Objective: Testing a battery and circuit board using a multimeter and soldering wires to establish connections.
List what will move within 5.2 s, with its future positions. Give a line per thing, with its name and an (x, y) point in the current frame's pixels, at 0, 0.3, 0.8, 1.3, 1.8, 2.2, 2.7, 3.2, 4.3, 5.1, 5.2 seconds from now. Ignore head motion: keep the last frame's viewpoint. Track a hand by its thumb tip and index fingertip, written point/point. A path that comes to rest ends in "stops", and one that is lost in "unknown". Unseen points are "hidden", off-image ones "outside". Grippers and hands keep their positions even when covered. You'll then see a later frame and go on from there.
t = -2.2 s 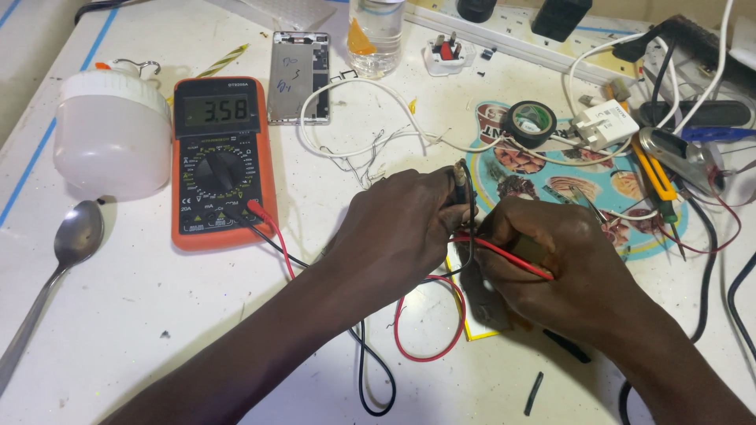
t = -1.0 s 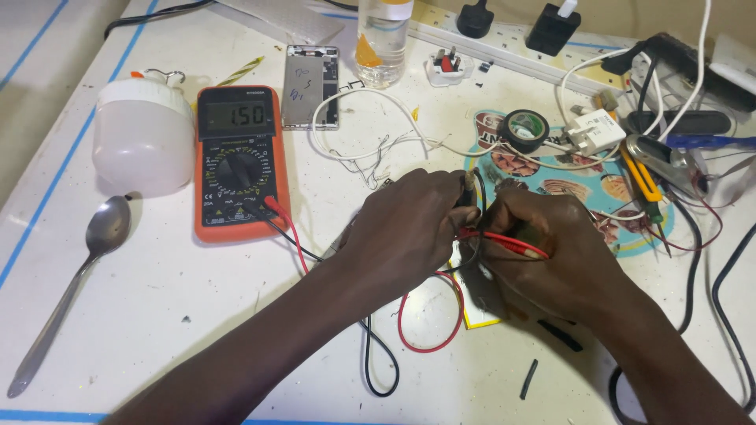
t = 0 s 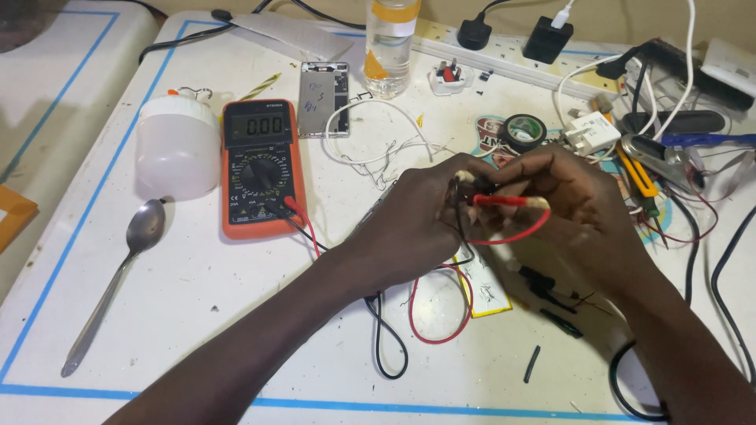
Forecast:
red multimeter probe: (501, 201) (471, 213) (438, 153) (439, 183) (441, 186) (451, 192) (452, 189) (452, 190) (452, 189) (446, 202) (437, 186)
black multimeter probe: (465, 191) (488, 202) (573, 172) (511, 190) (510, 190) (512, 187) (517, 189) (516, 189) (519, 187) (509, 189) (500, 184)
left hand: (462, 223)/(500, 187) (482, 220)/(503, 169) (424, 156)/(445, 138) (463, 208)/(454, 216) (462, 210)/(455, 220) (462, 212)/(455, 222) (466, 210)/(445, 221) (458, 210)/(450, 222) (462, 209)/(449, 222) (501, 197)/(511, 170) (482, 177)/(494, 169)
right hand: (505, 209)/(502, 180) (488, 218)/(496, 205) (543, 176)/(552, 165) (503, 193)/(499, 196) (494, 194)/(496, 203) (492, 194)/(495, 199) (491, 194)/(495, 199) (492, 196)/(495, 199) (490, 194)/(494, 196) (482, 209)/(471, 172) (477, 219)/(478, 221)

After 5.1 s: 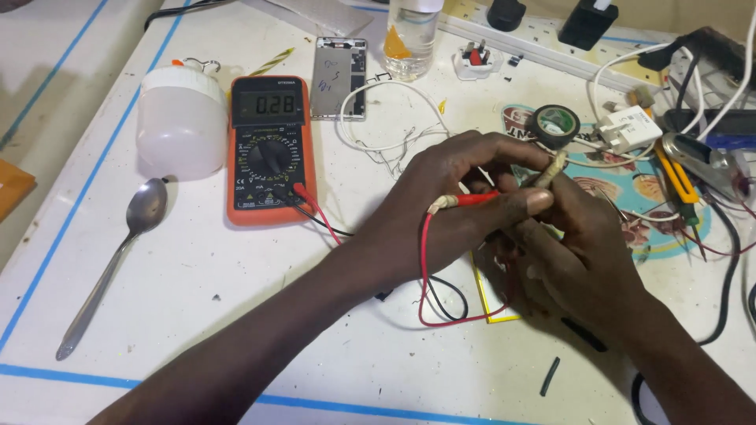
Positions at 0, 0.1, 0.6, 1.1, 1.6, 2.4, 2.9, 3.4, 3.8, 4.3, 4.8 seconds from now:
red multimeter probe: (472, 198) (464, 181) (267, 51) (262, 84) (267, 93) stops
black multimeter probe: (537, 187) (531, 181) (295, 18) (312, 43) (325, 63) stops
flat yellow-edged phone battery: (495, 279) (495, 279) (493, 268) (497, 267) (505, 274) (507, 272) (515, 217) (527, 229) (540, 218) (536, 208) (545, 197)
left hand: (544, 199)/(555, 168) (525, 175)/(536, 166) (305, 18)/(293, 19) (235, 90)/(252, 26) (387, 123)/(437, 95) (442, 220)/(471, 219) (527, 182)/(527, 176) (552, 179)/(554, 172) (554, 176)/(551, 177) (546, 176)/(551, 173) (558, 161)/(557, 168)
right hand: (513, 209)/(502, 166) (506, 220)/(506, 222) (504, 303)/(487, 207) (505, 300)/(497, 221) (507, 283)/(513, 198) (514, 212)/(513, 222) (567, 170)/(566, 167) (601, 184)/(582, 194) (604, 181)/(585, 200) (596, 202)/(577, 193) (606, 210)/(584, 191)

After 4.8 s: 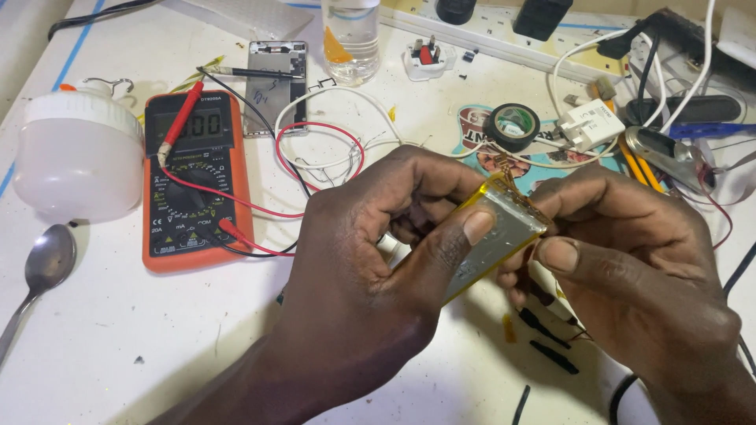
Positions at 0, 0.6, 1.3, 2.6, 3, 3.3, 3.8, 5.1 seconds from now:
flat yellow-edged phone battery: (484, 242) (448, 257) (452, 231) (443, 222) (465, 235) (457, 268) (451, 328) (442, 329)
roll of black electrical tape: (513, 126) (513, 126) (513, 126) (513, 126) (513, 126) (513, 126) (515, 126) (457, 205)
left hand: (487, 212)/(492, 212) (476, 212)/(465, 229) (494, 227)/(495, 214) (516, 292)/(496, 288) (491, 225)/(485, 223) (474, 210)/(458, 233) (485, 261)/(459, 283) (436, 198)/(476, 138)
right hand: (558, 252)/(533, 225) (511, 225)/(500, 236) (535, 235)/(529, 225) (548, 267)/(544, 248) (511, 227)/(499, 215) (493, 221)/(493, 226) (551, 152)/(546, 130) (495, 243)/(514, 199)

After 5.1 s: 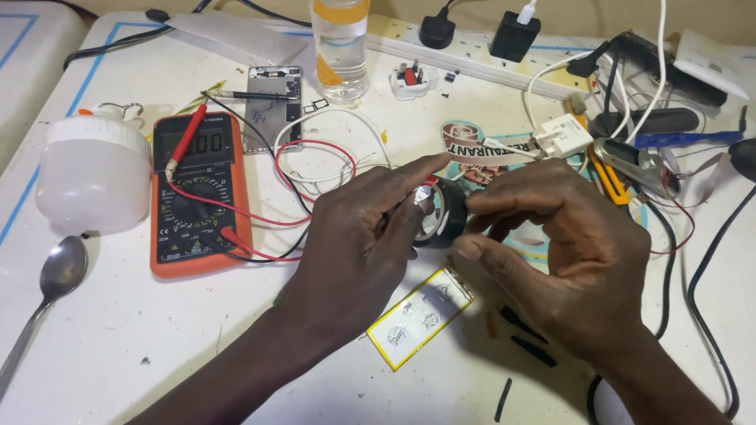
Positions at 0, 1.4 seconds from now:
roll of black electrical tape: (437, 213) (463, 235)
left hand: (414, 204)/(446, 153) (480, 248)/(465, 244)
right hand: (464, 242)/(479, 204) (501, 206)/(503, 199)

